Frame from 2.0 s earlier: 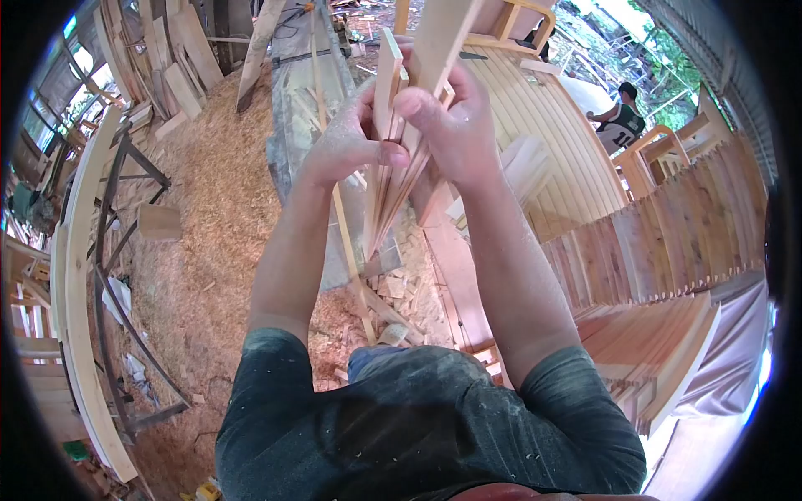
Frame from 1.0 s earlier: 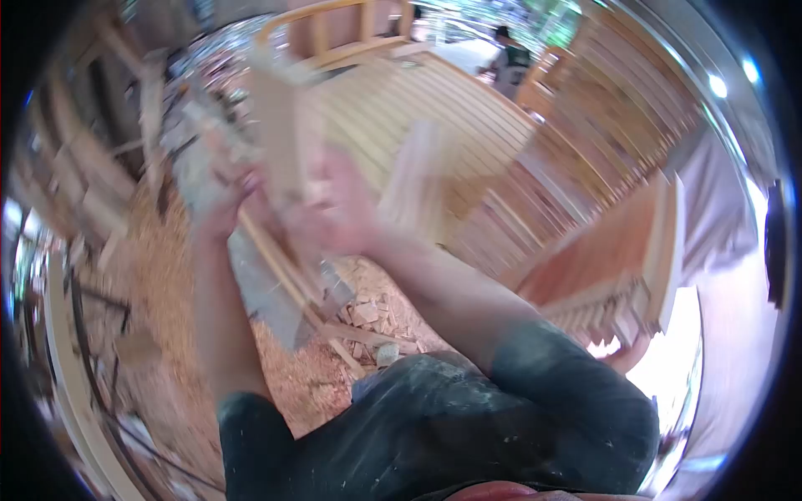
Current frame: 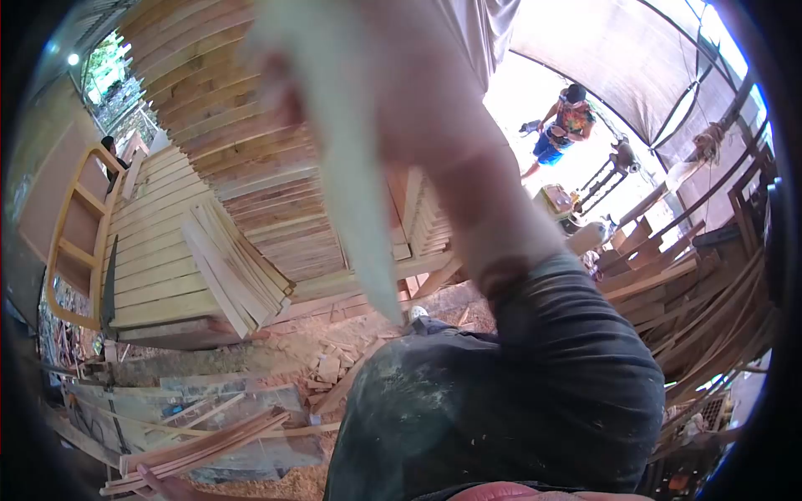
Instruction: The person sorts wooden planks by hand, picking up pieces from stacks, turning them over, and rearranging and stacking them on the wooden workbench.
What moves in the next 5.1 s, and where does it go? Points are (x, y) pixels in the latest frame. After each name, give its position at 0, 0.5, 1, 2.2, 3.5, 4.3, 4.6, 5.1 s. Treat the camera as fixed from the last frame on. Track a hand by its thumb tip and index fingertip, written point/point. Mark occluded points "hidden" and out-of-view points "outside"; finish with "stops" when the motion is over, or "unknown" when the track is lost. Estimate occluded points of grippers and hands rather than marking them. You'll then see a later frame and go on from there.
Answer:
long pale wooden plank: (347, 163) (518, 79) (426, 65) (441, 75) stops
short wooden slat: (211, 441) (206, 431) (212, 438) (178, 453) (236, 262) stops
few long thin wooden planks: (198, 458) (204, 448) (214, 456) outside (271, 470) (268, 125) (548, 79) (457, 78)
left hand: (137, 459)/(133, 469) (138, 457)/(129, 461) (163, 484)/(154, 490) outside/(127, 480) outside (139, 378)/(99, 281) (197, 317)/(189, 264) (238, 327)/(231, 293)
right hand: outside/(254, 6) outside (398, 41)/(418, 49) (252, 460)/(199, 439) (200, 254)/(213, 241) (362, 264)/(350, 182) (497, 3)/(520, 19) (439, 95)/(456, 93)

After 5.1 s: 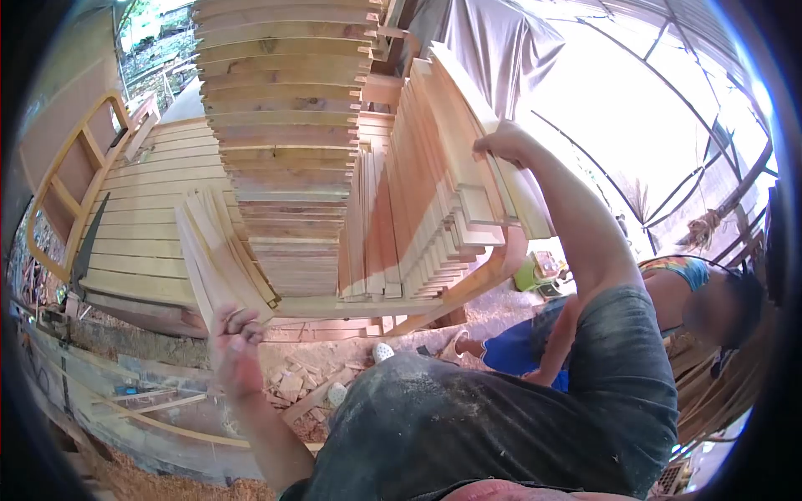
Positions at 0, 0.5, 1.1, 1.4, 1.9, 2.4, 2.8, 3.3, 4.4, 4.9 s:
thick bundle of pale wooden planks: hidden (487, 148) (497, 155) (501, 166) (502, 182) (502, 184) (506, 184) (506, 193) stops
small bundle of pale wooden slats: hidden hidden hidden (478, 159) (479, 179) (488, 173) (489, 174) (486, 173) (482, 172) (478, 172)
left hand: (237, 341)/(232, 302) (476, 245)/(488, 253) (506, 212)/(503, 215) (497, 227)/(489, 227) (513, 223)/(491, 231) (528, 217)/(481, 192) (528, 218)/(479, 190) (524, 218)/(476, 190) (522, 218)/(473, 191) (524, 215)/(470, 195)
right hand: (479, 153)/(493, 154) (479, 156)/(491, 154) (482, 147)/(490, 148) (490, 152)/(481, 159) (489, 145)/(506, 177) (501, 154)/(494, 169) (503, 156)/(497, 169) (497, 154)/(498, 150) (488, 157)/(492, 149) (496, 162)/(499, 137)

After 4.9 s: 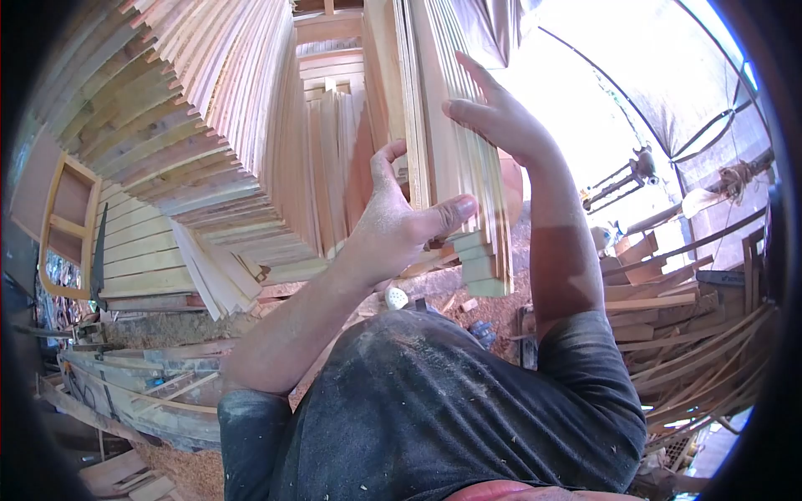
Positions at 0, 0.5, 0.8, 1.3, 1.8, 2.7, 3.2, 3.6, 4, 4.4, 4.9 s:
thick bundle of pale wooden planks: (466, 150) (465, 137) (457, 118) (455, 105) (448, 96) (527, 100) (108, 402) (132, 455) (123, 417) (126, 432) (141, 411)
small bundle of pale wooden slats: (414, 125) (411, 98) (392, 97) (346, 142) (321, 167) hidden hidden hidden hidden hidden hidden
left hand: (471, 198)/(407, 159) (465, 197)/(410, 149) (439, 204)/(398, 154) (365, 289)/(354, 223) (350, 257)/(341, 224) (288, 345)/(285, 342) (125, 450)/(97, 417) (136, 477)/(120, 478) (149, 445)/(134, 461) (159, 454)/(147, 463) (176, 458)/(165, 468)
right hand: (445, 104)/(456, 65) (446, 109)/(450, 65) (443, 114)/(449, 67) (433, 88)/(429, 40) (435, 87)/(427, 48) (486, 17)/(474, 1) (126, 412)/(87, 388) (192, 453)/(167, 432) (181, 407)/(181, 412) (207, 436)/(180, 419) (215, 396)/(200, 395)

